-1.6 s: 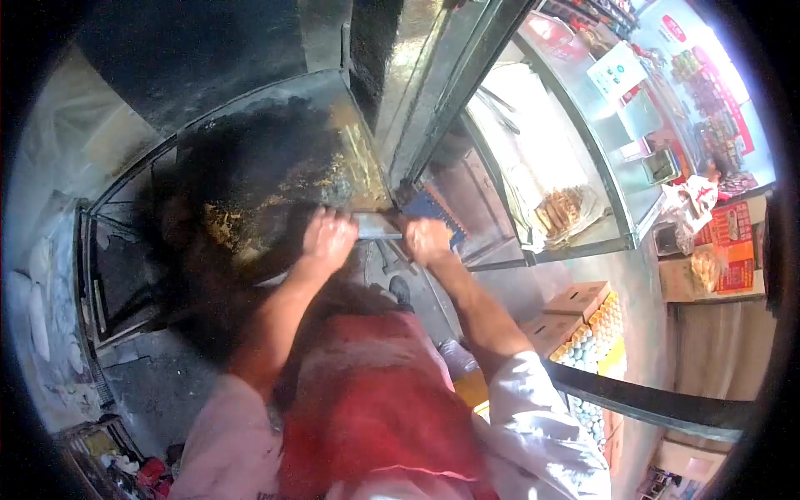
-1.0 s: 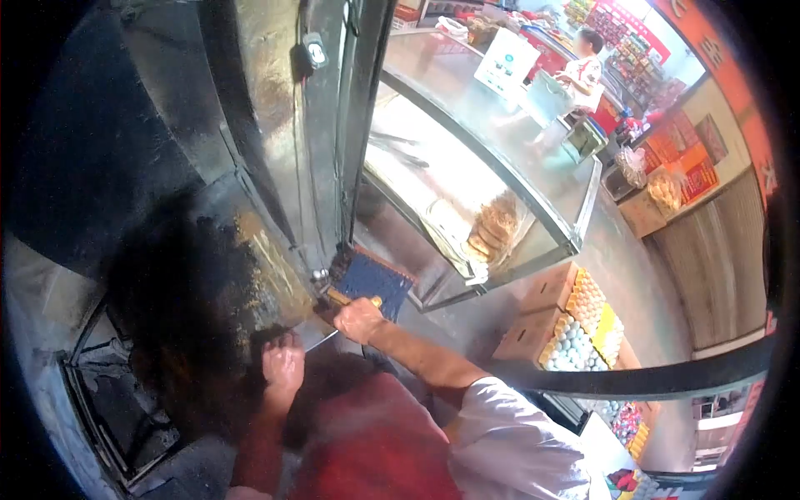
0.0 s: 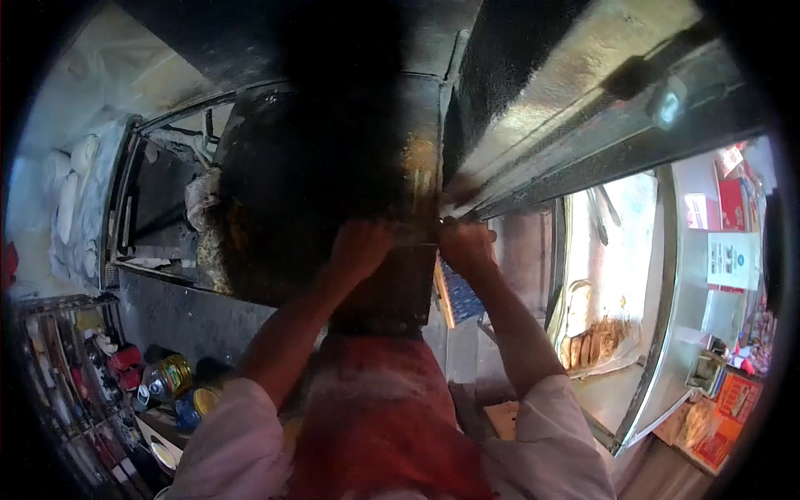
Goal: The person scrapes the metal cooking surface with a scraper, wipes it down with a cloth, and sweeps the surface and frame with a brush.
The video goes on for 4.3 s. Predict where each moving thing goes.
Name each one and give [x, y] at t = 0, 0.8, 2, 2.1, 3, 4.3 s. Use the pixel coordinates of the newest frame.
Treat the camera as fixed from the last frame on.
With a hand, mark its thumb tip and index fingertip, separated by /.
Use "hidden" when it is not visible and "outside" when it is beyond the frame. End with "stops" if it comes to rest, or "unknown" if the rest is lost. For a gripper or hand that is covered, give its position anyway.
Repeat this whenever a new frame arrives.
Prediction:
metal cleaver scraper with wooden handle: [416, 234] [403, 189] [400, 101] [396, 115] [391, 91] [372, 110]
left hand: [377, 244]/[382, 231] [373, 196]/[371, 194] [372, 97]/[376, 95] [367, 104]/[367, 105] [360, 94]/[360, 94] [341, 100]/[342, 101]
right hand: [446, 240]/[450, 242] [426, 192]/[430, 187] [426, 118]/[430, 120] [419, 118]/[421, 118] [419, 113]/[422, 108] [399, 107]/[404, 107]

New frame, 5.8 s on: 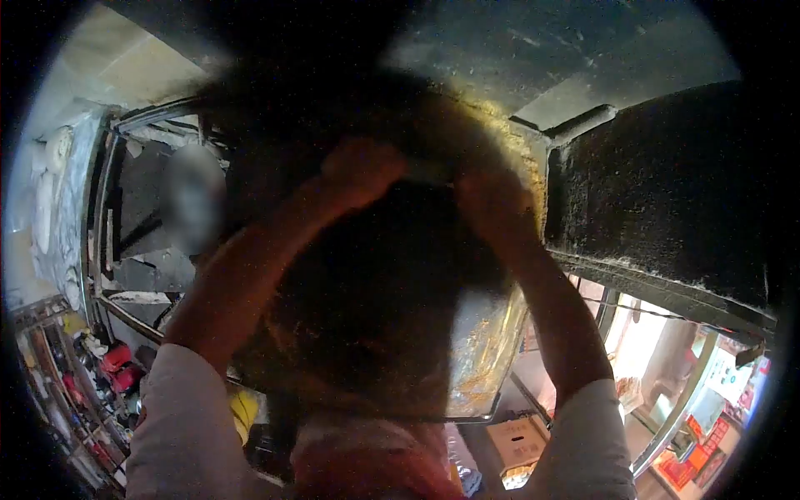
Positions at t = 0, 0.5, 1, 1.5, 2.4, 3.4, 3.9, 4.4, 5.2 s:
metal cleaver scraper with wooden handle: [429, 170] [412, 106] [395, 142] [376, 131] [325, 119] [293, 103] [275, 134] [301, 145] [325, 101]
left hand: [386, 170]/[387, 168] [369, 117]/[370, 117] [350, 145]/[346, 147] [336, 137]/[337, 134] [293, 123]/[295, 123] [262, 111]/[265, 109] [245, 146]/[247, 141] [268, 161]/[272, 155] [294, 111]/[296, 107]
right hand: [470, 169]/[467, 149] [448, 136]/[448, 125] [423, 138]/[421, 118] [404, 129]/[403, 111] [342, 117]/[334, 106] [323, 120]/[323, 102] [294, 122]/[285, 100] [330, 145]/[328, 130] [346, 123]/[353, 118]

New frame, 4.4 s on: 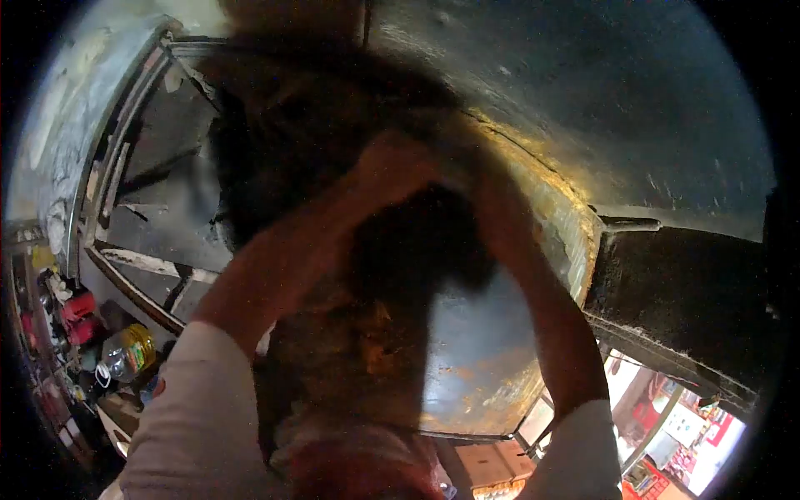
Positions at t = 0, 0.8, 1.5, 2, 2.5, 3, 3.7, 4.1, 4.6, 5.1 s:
metal cleaver scraper with wooden handle: [456, 174] [480, 138] [405, 260] [441, 150] [408, 207] [410, 269] [561, 301] [591, 249] [592, 228] [615, 290]
left hand: [416, 175]/[416, 168] [442, 130]/[441, 126] [363, 228]/[359, 228] [413, 149]/[410, 143] [369, 226]/[369, 214] [380, 270]/[385, 249] [552, 292]/[555, 289] [581, 235]/[581, 234] [577, 218]/[576, 216] [602, 327]/[623, 310]
right hand: [485, 187]/[484, 171] [498, 170]/[499, 166] [436, 270]/[437, 246] [465, 192]/[460, 170] [441, 243]/[440, 234] [445, 285]/[442, 273] [569, 318]/[566, 324] [596, 264]/[594, 265] [599, 240]/[597, 240] [594, 326]/[581, 326]

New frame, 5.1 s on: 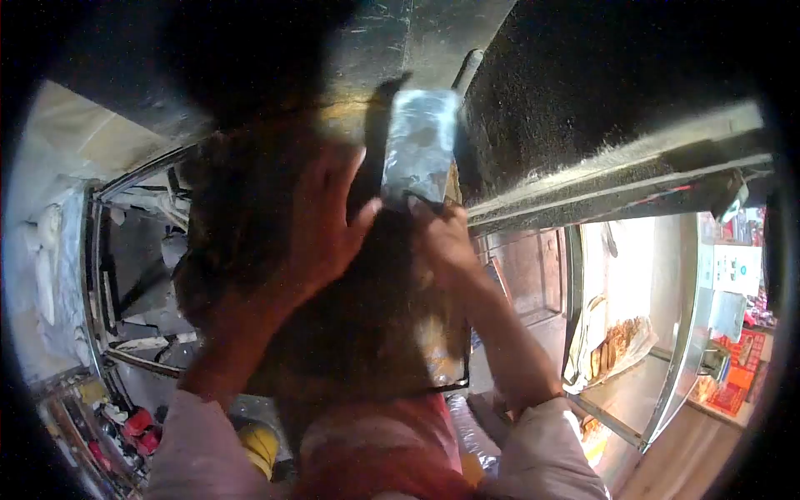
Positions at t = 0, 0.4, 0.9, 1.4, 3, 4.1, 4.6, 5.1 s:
metal cleaver scraper with wooden handle: [419, 152] [456, 217] [453, 271] [452, 224] [446, 184] [450, 153] [439, 160] [250, 177]
left hand: [371, 201]/[367, 164] [407, 370]/[394, 367] [439, 288]/[462, 263] [441, 209]/[447, 205] [424, 156]/[437, 151] [441, 138]/[447, 135] [423, 150]/[425, 152] [174, 278]/[158, 258]
right hand: [413, 207]/[413, 217] [463, 293]/[468, 268] [463, 322]/[473, 281] [471, 280]/[472, 267] [456, 218]/[455, 212] [474, 198]/[470, 197] [463, 185]/[456, 183] [284, 233]/[298, 230]

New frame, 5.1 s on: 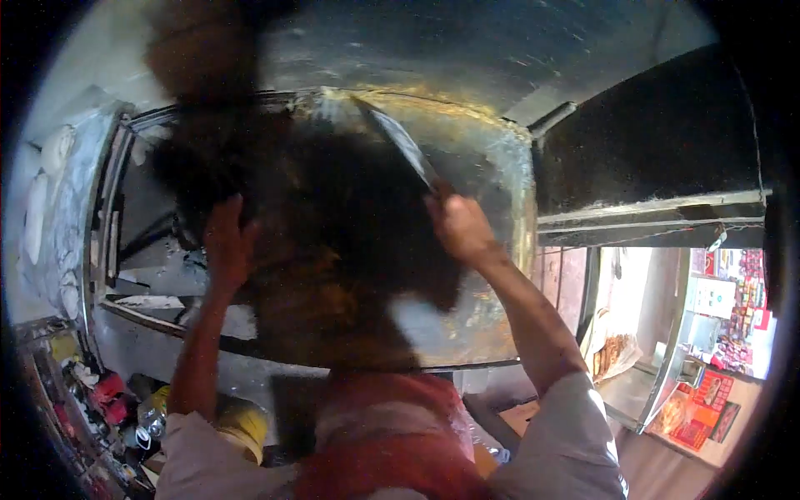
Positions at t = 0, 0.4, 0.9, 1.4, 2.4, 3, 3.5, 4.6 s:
metal cleaver scraper with wooden handle: [400, 141] [378, 113] [534, 213] [449, 404] [248, 376] [297, 343] [298, 331] [298, 331]
left hand: [254, 225]/[236, 197] [271, 228]/[261, 206] [271, 236]/[255, 203] [255, 334]/[240, 299] [137, 324]/[133, 298] [133, 349]/[127, 328] [125, 349]/[121, 329] [249, 202]/[253, 203]
right hand: [433, 201]/[436, 203] [382, 158]/[392, 157] [534, 276]/[531, 276] [425, 456]/[421, 455] [209, 420]/[216, 419] [240, 390]/[252, 377] [187, 379]/[187, 365] [205, 310]/[216, 299]

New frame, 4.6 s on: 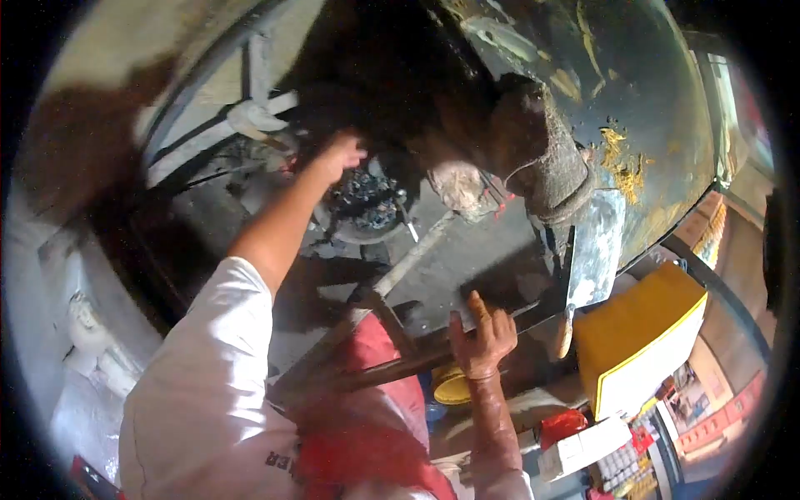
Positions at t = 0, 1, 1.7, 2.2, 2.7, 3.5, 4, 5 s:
gray-brown cloth: hidden [295, 190] outside outside [447, 472] [462, 472] outside [498, 467]
left hand: [355, 137]/[356, 135] [173, 248]/[226, 178] unknown
right hand: [459, 315]/[475, 294] [472, 319]/[485, 307] outside/[562, 464] outside [508, 477]/[511, 467] [503, 475]/[508, 467] outside [521, 473]/[513, 455]

